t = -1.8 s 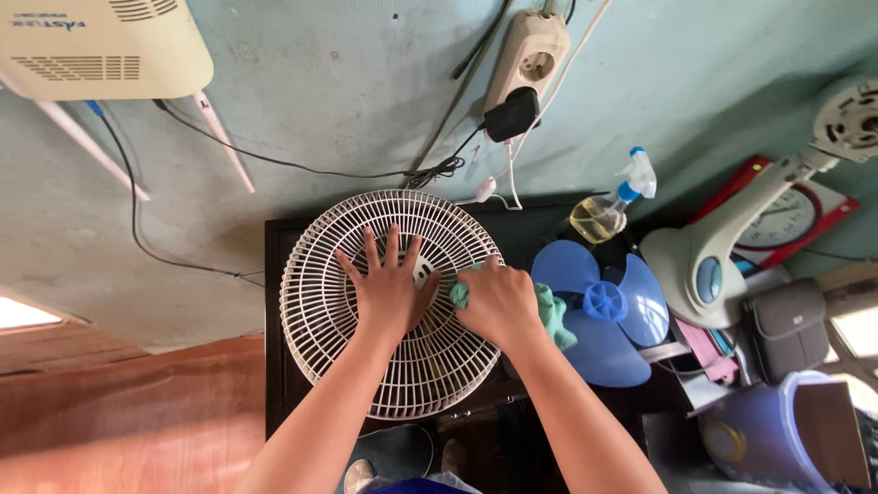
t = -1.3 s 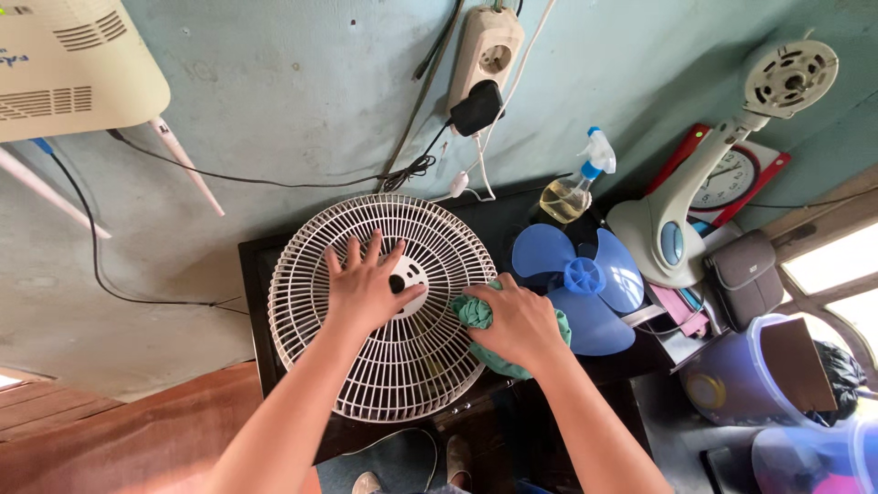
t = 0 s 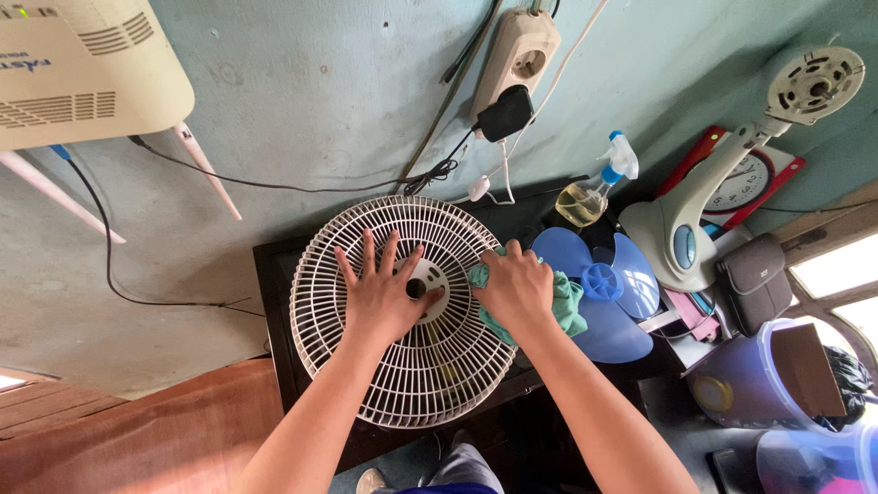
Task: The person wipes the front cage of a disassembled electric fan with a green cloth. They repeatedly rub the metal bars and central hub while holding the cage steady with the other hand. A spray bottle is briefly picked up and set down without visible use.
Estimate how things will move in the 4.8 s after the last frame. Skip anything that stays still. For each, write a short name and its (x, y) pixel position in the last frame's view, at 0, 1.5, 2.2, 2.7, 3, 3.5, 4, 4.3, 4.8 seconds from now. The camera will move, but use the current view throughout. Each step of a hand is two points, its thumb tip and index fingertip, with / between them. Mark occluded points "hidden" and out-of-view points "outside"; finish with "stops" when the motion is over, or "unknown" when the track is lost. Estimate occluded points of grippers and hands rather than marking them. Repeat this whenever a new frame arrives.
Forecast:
green cloth: (528, 302) (518, 288) (498, 360) (520, 305) (510, 297) (521, 253) (525, 300) (529, 279) (518, 274)
left hand: (444, 293)/(418, 246) (442, 291)/(415, 246) (439, 289)/(416, 246) (434, 291)/(411, 250) (459, 278)/(410, 245) (473, 272)/(435, 237) stops
right hand: (477, 292)/(485, 261) (481, 278)/(484, 246) (476, 392)/(472, 340) (507, 314)/(507, 273) (487, 326)/(482, 272) (499, 246)/(501, 209) (523, 319)/(506, 279) (514, 280)/(510, 243) (501, 275)/(500, 239)

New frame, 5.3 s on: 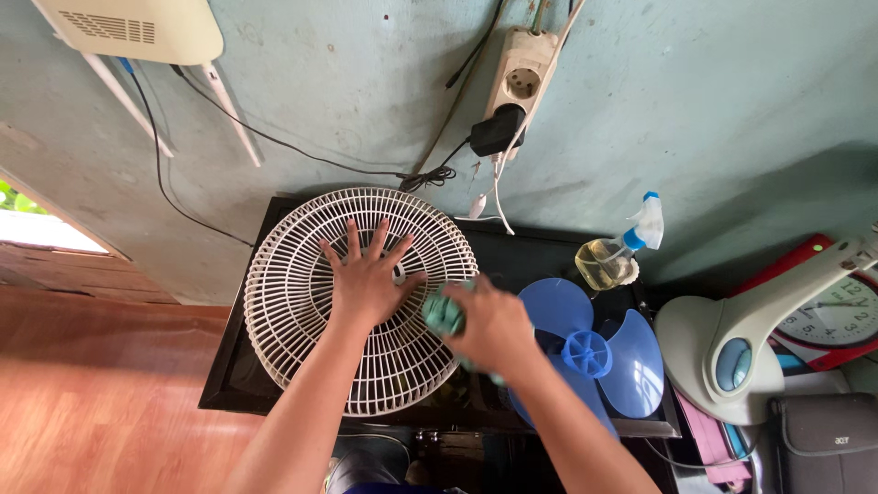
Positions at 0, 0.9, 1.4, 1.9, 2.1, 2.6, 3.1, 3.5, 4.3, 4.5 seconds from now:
white round fan cage: (361, 301) (361, 296) (359, 298) (339, 293) (340, 292) (339, 289) (344, 291) (345, 296) (370, 305) (374, 305)
green cloth: (454, 320) (463, 290) (462, 283) (429, 325) (433, 314) (444, 350) (463, 360) (509, 328) stops
clear spray bottle with blue and white nozzle: (616, 251) (616, 251) (616, 251) (616, 251) (616, 251) (616, 251) (616, 251) (616, 251) (619, 246) (657, 244)
left hand: (426, 276)/(410, 236) (409, 264)/(410, 234) (394, 278)/(398, 242) (378, 277)/(386, 241) (379, 274)/(387, 238) (378, 272)/(387, 238) (384, 274)/(394, 241) (433, 288)/(434, 253) (390, 313)/(365, 271) (363, 303)/(333, 261)
right hand: (440, 333)/(444, 293) (438, 277)/(445, 236) (429, 282)/(445, 247) (400, 312)/(423, 281) (416, 289)/(443, 266) (429, 318)/(465, 301) (453, 325)/(497, 310) (485, 307)/(535, 271) (615, 227)/(620, 217) (660, 219)/(682, 199)

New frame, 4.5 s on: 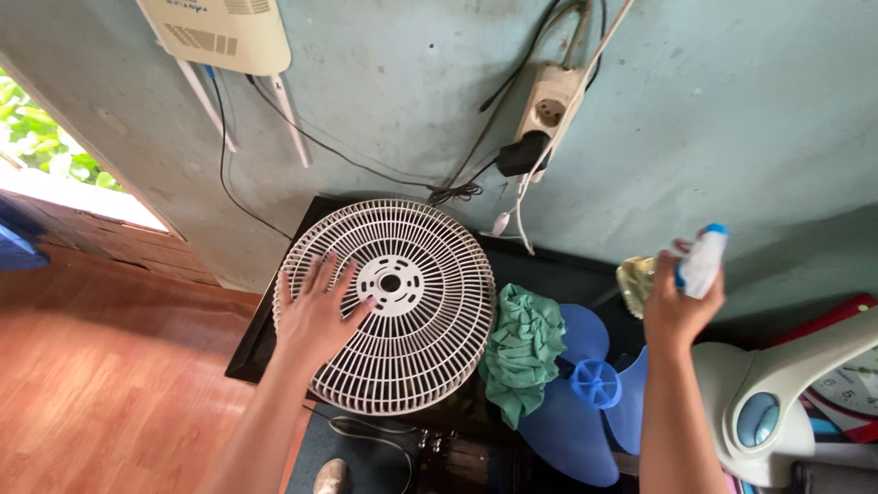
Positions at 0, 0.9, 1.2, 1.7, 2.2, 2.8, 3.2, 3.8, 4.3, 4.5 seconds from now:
white round fan cage: (384, 305) (361, 292) (351, 283) (344, 284) (361, 284) (369, 289) (372, 293) (372, 291) (363, 285) (357, 283)
green cloth: (521, 350) (521, 350) (521, 350) (521, 350) (521, 350) (521, 350) (521, 350) (521, 350) (481, 304) (429, 287)
clear spray bottle with blue and white nozzle: (664, 279) (347, 385) (362, 444) (405, 454) (517, 431) (626, 277) (613, 272) stops
left hand: (373, 301)/(352, 260) (284, 254)/(288, 225) (307, 260)/(319, 229) (355, 288)/(369, 255) (416, 289)/(423, 252) (439, 303)/(435, 260) (439, 305)/(434, 261) (382, 265)/(379, 225) (357, 255)/(367, 226) (355, 249)/(366, 221)
right hand: (669, 254)/(693, 236) (309, 355)/(329, 340) (333, 398)/(354, 386) (391, 400)/(410, 394) (511, 377)/(529, 366) (632, 258)/(644, 249) (618, 252)/(630, 249) (489, 340)/(540, 274) (458, 311)/(485, 259) (398, 302)/(420, 256)

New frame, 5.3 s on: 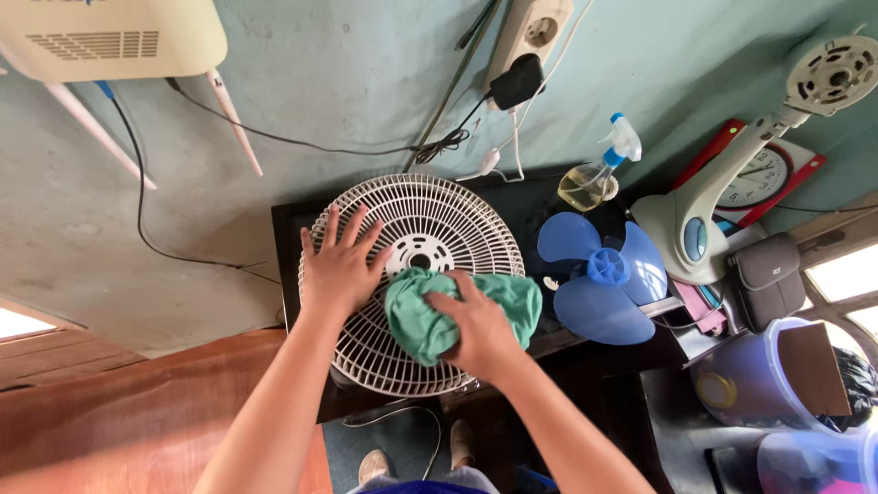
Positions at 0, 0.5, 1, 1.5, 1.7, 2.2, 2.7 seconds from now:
green cloth: (456, 313) (469, 258) (473, 293) (477, 263) (483, 253) (482, 268) (475, 267)
left hand: (388, 248)/(379, 219) (400, 234)/(372, 222) (427, 241)/(402, 212) stops
right hand: (443, 357)/(429, 302) (462, 302)/(485, 236) (492, 324)/(475, 278) (493, 294)/(482, 246) (471, 289)/(479, 232) (493, 291)/(477, 257) (496, 286)/(477, 255)

